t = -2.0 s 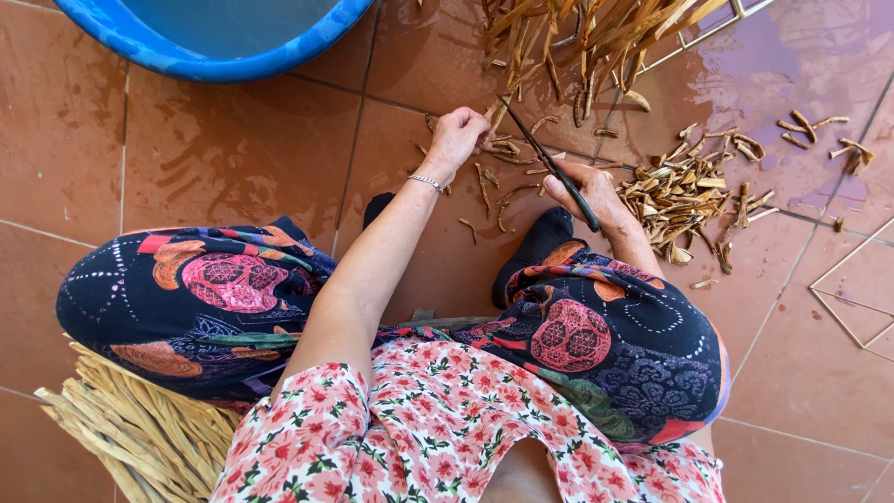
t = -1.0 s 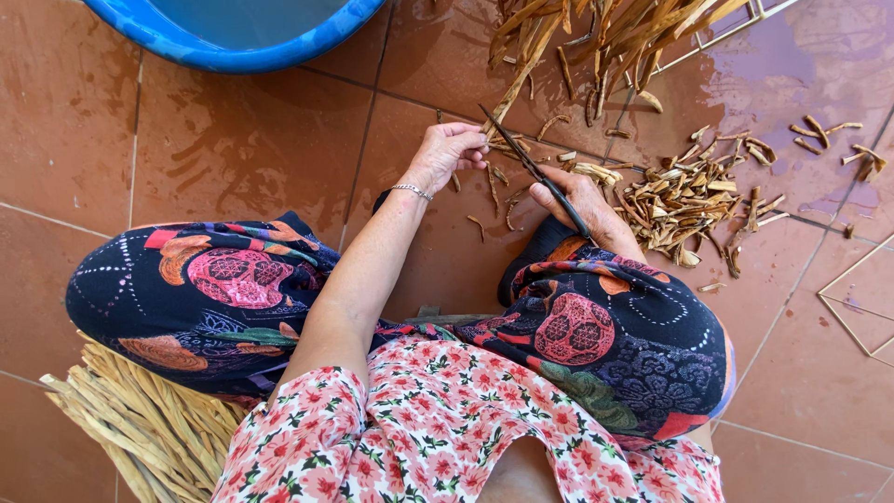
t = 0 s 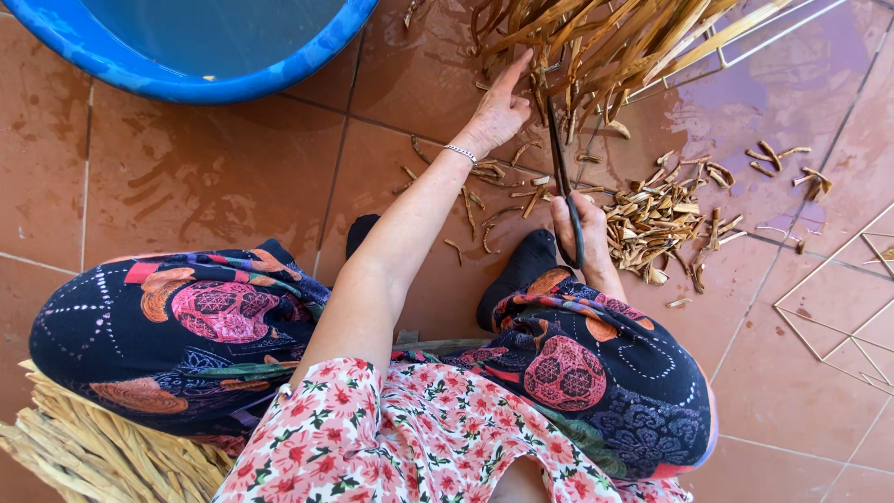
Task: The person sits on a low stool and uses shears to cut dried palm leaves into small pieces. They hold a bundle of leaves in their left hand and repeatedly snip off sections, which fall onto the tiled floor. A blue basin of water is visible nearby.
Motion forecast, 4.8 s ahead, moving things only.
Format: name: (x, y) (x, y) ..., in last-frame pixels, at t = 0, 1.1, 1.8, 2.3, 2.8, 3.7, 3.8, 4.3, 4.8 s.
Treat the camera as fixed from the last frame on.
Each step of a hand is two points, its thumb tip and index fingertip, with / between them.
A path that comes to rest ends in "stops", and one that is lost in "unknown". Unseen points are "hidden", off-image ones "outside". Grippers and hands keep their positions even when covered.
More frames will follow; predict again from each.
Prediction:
black metal shears: (562, 175) (661, 117) (591, 111) (599, 130) (625, 63) (606, 84) (597, 79) (635, 90) (632, 95)
bundle of long dried palm leaves: (594, 42) (594, 42) (644, 16) (652, 19) outside outside outside outside (672, 4)
left hand: (527, 105)/(536, 44) (539, 77)/(556, 45) (553, 19)/(549, 13) (528, 53)/(510, 70) outside outside (522, 5)/outside (516, 4)/outside (567, 8)/(561, 10)
right hand: (555, 199)/(553, 194) (692, 127)/(628, 120) (586, 128)/(577, 113) (596, 143)/(578, 144) (628, 55)/(604, 79) (613, 80)/(586, 106) (604, 76)/(578, 102) (638, 87)/(610, 115) (638, 97)/(610, 119)

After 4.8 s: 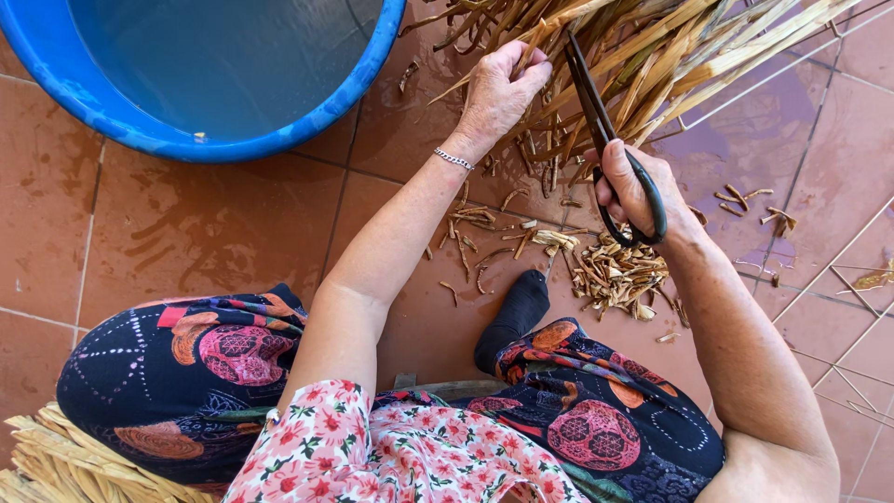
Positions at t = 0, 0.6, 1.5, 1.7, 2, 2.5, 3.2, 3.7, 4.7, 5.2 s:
black metal shears: (608, 140) (609, 136) (606, 138) (601, 134) (588, 159) (580, 143) (563, 156) (598, 133) (645, 147) (586, 196)
bundle of long dried palm leaves: (636, 63) (641, 67) (643, 62) (647, 56) (640, 57) (641, 41) (625, 48) (633, 44) (641, 56) (607, 74)
left hand: (545, 67)/(540, 69) (542, 76)/(535, 77) (547, 71)/(540, 68) (544, 69)/(536, 72) (523, 136)/(525, 138) (512, 21)/(515, 15) (519, 78)/(515, 78) (480, 45)/(474, 18) (512, 124)/(512, 114) (494, 116)/(487, 114)
right hand: (613, 141)/(590, 161) (619, 125)/(583, 154) (620, 136)/(582, 156) (609, 128)/(578, 150) (587, 160)/(571, 180) (587, 149)/(558, 158) (562, 172)/(549, 176) (607, 144)/(571, 157) (684, 133)/(611, 159) (600, 197)/(569, 206)

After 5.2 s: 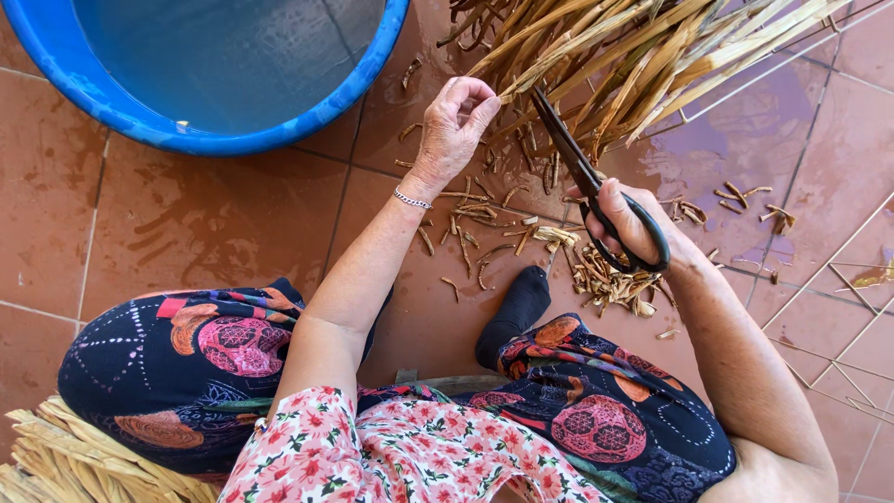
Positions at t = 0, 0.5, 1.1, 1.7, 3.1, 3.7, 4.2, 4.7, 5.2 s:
black metal shears: (591, 183) (592, 180) (594, 174) (580, 167) (550, 207) (653, 124) (654, 133) (631, 139) (660, 156)
bundle of long dried palm leaves: (615, 56) (614, 51) (617, 42) (628, 47) (612, 70) (656, 37) (668, 34) (668, 46) (641, 65)
left hand: (497, 101)/(490, 100) (500, 104)/(494, 98) (502, 106)/(496, 100) (503, 128)/(504, 96) (468, 158)/(469, 140) (593, 157)/(610, 128) outside (587, 59)/(578, 63) (560, 119)/(553, 121)
right hand: (606, 182)/(573, 194) (600, 188)/(580, 194) (601, 179)/(585, 191) (572, 175)/(581, 195) (550, 218)/(552, 223) (698, 107)/(615, 139) (693, 131)/(617, 148) (652, 140)/(604, 161) (679, 162)/(631, 179)

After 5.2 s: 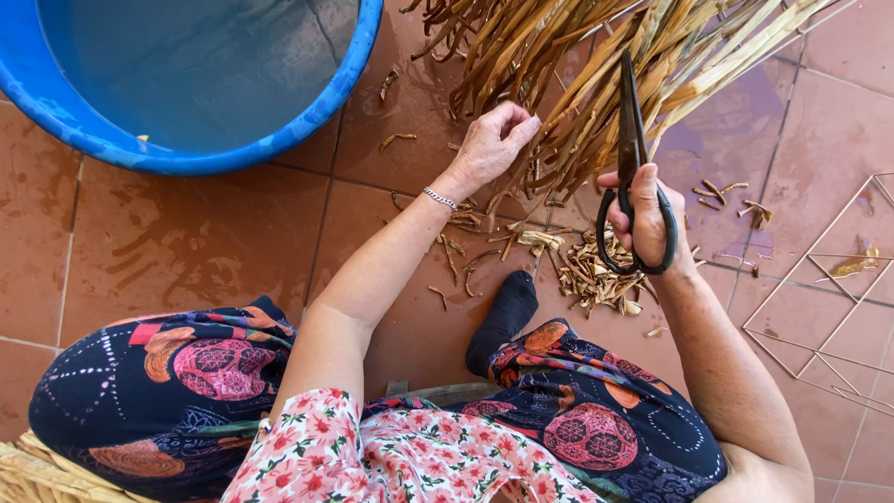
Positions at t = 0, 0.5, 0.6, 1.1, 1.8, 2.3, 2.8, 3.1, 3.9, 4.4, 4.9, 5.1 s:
black metal shears: (633, 161) (637, 157) (633, 158) (609, 160) (625, 156) (626, 154) (605, 176) (563, 213) (516, 256) (524, 265) (544, 198) (542, 213)
bundle of long dried palm leaves: (608, 70) (607, 73) (607, 74) (620, 58) (613, 70) (621, 62) (585, 87) (578, 104) (552, 148) (580, 121) stops
left hand: (533, 126)/(527, 128) (550, 129)/(549, 103) (551, 125)/(551, 111) (563, 137)/(572, 116) (527, 110)/(520, 68) (562, 79)/(538, 42) (469, 132)/(468, 125) (450, 179)/(456, 166) (445, 237)/(449, 244) (455, 250)/(455, 243) (488, 132)/(493, 97) (503, 134)/(522, 95)
right hand: (651, 166)/(606, 184) (654, 161)/(609, 179) (650, 169)/(607, 180) (643, 161)/(580, 180) (652, 146)/(596, 178) (654, 150)/(599, 178) (612, 179)/(588, 196) (564, 222)/(571, 233) (510, 273)/(515, 255) (509, 276)/(533, 278) (546, 200)/(531, 220) (546, 216)/(535, 236)

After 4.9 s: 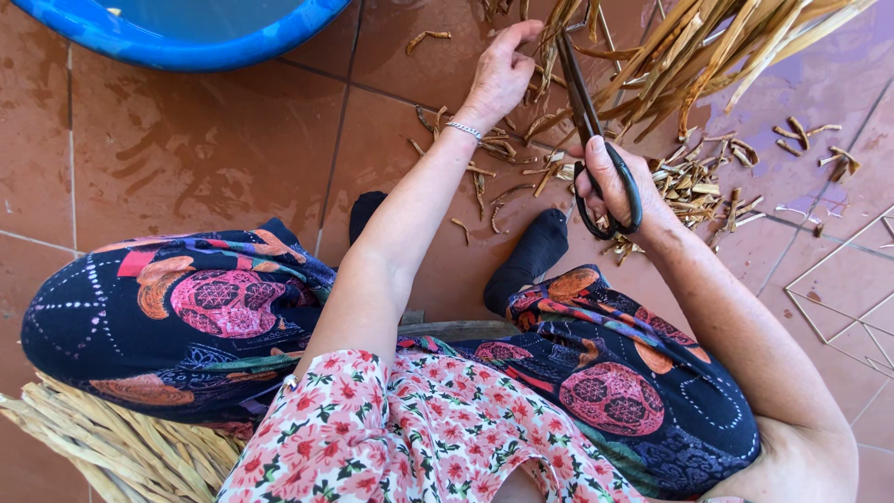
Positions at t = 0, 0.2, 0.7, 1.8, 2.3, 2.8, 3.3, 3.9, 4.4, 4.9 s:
black metal shears: (592, 137) (585, 153) (579, 169) (586, 166) (579, 166) (581, 166) (567, 159) (569, 159) (561, 149) (562, 143)
bundle of long dried palm leaves: (677, 49) (677, 49) (664, 49) (674, 46) (663, 55) (682, 25) (682, 25) (681, 22) (677, 24) (680, 8)
left hand: (536, 50)/(549, 5) (554, 53)/(585, 6) (541, 95)/(540, 98) (532, 68)/(529, 60) (494, 90)/(500, 83) (520, 52)/(530, 19) (521, 7)/outside (517, 53)/(515, 53) (497, 78)/(499, 84) (499, 89)/(496, 90)
right hand: (596, 141)/(573, 159) (591, 157)/(572, 177) (575, 175)/(576, 187) (580, 168)/(583, 201) (574, 166)/(570, 193) (580, 167)/(573, 188) (574, 163)/(554, 181) (573, 167)/(556, 178) (555, 163)/(558, 171) (556, 155)/(568, 174)

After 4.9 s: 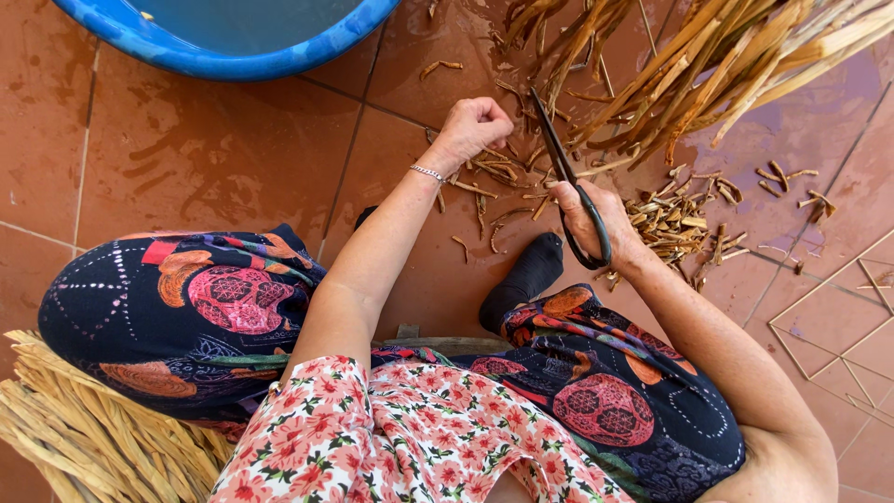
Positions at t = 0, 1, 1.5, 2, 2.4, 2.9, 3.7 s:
black metal shears: (566, 176) (559, 159) (558, 161) (550, 155) (551, 161) (552, 143) (539, 158)
bundle of long dried palm leaves: (677, 63) (667, 42) (661, 38) (660, 56) (659, 58) (664, 61) (677, 64)
left hand: (509, 123)/(506, 124) (497, 57)/(503, 49) (480, 70)/(484, 68) (489, 82)/(488, 77) (481, 92)/(482, 85) (474, 102)/(475, 104) (481, 115)/(481, 113)
right hand: (560, 187)/(570, 206) (561, 170)/(550, 170) (559, 174)/(553, 179) (548, 167)/(553, 188) (546, 171)/(549, 177) (553, 153)/(556, 180) (537, 162)/(534, 172)

